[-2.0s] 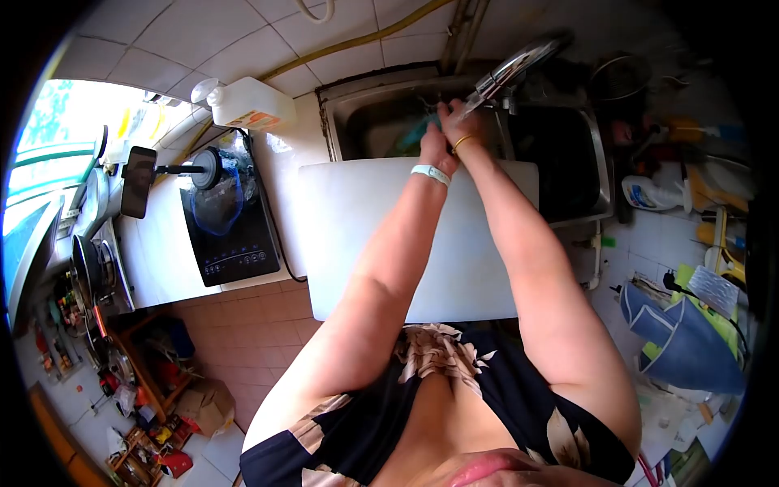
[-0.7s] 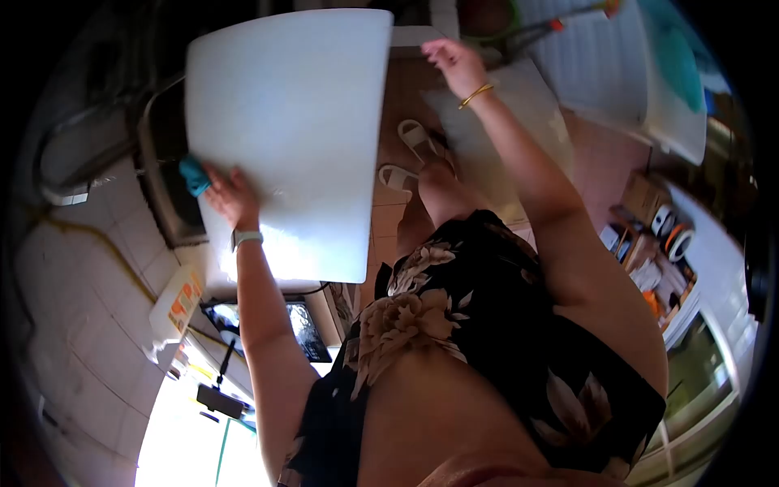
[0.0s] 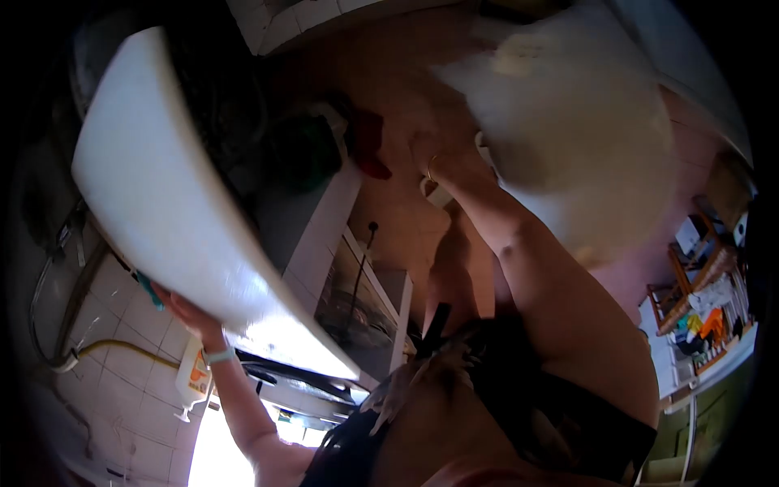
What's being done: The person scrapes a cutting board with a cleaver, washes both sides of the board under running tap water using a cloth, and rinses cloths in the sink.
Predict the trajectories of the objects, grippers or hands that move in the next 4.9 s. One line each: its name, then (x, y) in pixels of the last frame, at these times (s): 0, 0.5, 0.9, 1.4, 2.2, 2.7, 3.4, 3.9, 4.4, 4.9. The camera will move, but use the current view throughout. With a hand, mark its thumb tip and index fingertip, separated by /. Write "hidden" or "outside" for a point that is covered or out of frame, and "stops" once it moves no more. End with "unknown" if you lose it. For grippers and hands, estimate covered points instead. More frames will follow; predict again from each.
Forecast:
teal cloth: (148, 289) (140, 305) (135, 318) (128, 334) (131, 370) (110, 343) (120, 327) (114, 343) (116, 340) (120, 318)
dark red cloth: (365, 140) (365, 140) (381, 139) (416, 109) (121, 249) hidden hidden (156, 281) stops
left hand: (174, 298)/(155, 280) (181, 285)/(155, 274) (181, 282)/(156, 275) (186, 289)/(157, 288) (159, 317)/(145, 310) (137, 313)/(131, 285) (136, 272)/(127, 264) (131, 279)/(123, 273) (135, 319)/(123, 295) (130, 284)/(124, 269)
right hand: (421, 147)/(417, 141) (375, 166)/(363, 155) (372, 160)/(374, 156) (443, 135)/(447, 115) (116, 277)/(107, 274) (116, 293)/(114, 289) (124, 304)/(122, 283) (127, 327)/(124, 312) (103, 295)/(104, 274) (118, 289)/(117, 272)

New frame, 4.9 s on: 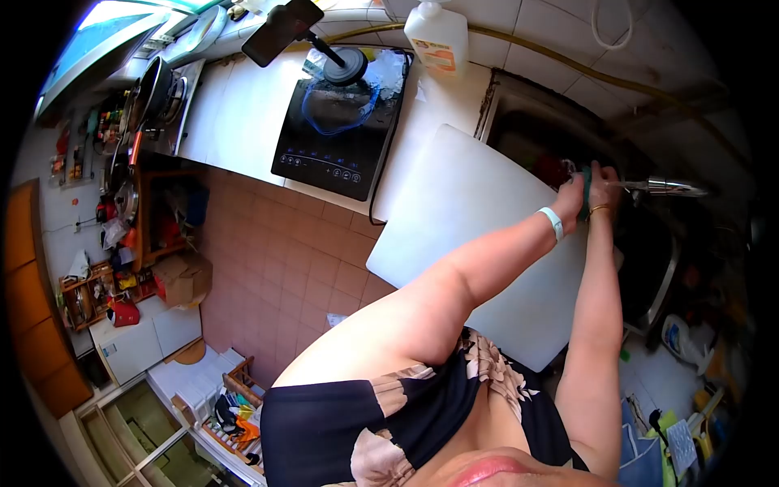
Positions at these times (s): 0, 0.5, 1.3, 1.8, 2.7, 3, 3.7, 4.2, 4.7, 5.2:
teal cloth: (585, 190) (585, 181) (583, 189) (552, 219) (543, 215) stops
dark red cloth: (550, 169) (550, 169) (550, 169) (550, 169) (588, 181) (587, 175) (586, 177) (581, 191) (579, 169) (580, 175)
left hand: (579, 171)/(588, 178) (584, 159)/(596, 175) (580, 171)/(587, 180) (528, 223)/(533, 200) (580, 149)/(596, 165) (579, 163)/(592, 171) (569, 151)/(588, 169) (575, 163)/(581, 171) (577, 158)/(582, 152) (574, 153)/(579, 151)
right hand: (593, 161)/(596, 171) (592, 172)/(593, 174) (582, 189)/(582, 200) (578, 180)/(577, 178) (583, 195)/(583, 191) (598, 166)/(593, 174) (585, 192)/(583, 197) (602, 176)/(600, 182) (582, 191)/(583, 178) (596, 190)/(600, 185)

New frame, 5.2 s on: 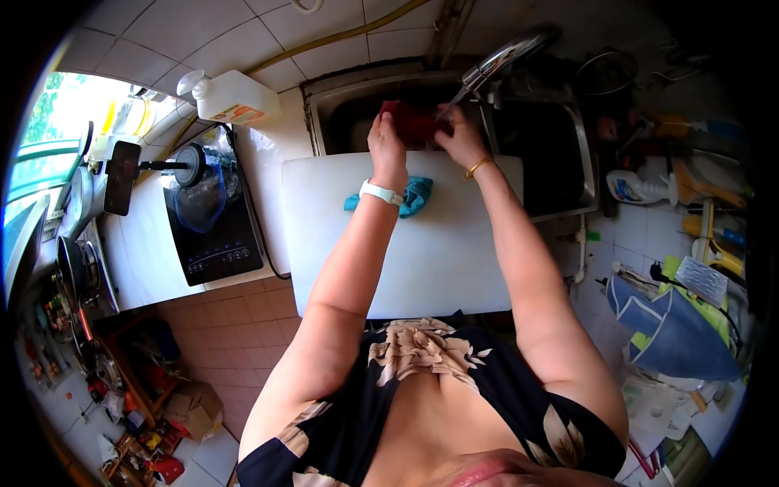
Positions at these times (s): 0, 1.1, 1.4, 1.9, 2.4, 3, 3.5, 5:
dark red cloth: (414, 124) (430, 124) (432, 120) (426, 123) (392, 125) (427, 153) (438, 171) (435, 161)
left hand: (388, 113)/(398, 105) (418, 115)/(430, 120) (416, 108)/(441, 114) (419, 107)/(434, 111) (398, 115)/(373, 102) (421, 157)/(433, 136) (442, 187)/(447, 147) (434, 190)/(430, 147)
right hand: (443, 124)/(445, 116) (429, 113)/(432, 123) (442, 94)/(446, 101) (428, 135)/(437, 142) (429, 119)/(425, 120) (463, 110)/(461, 101) (445, 181)/(419, 173) (457, 186)/(470, 168)

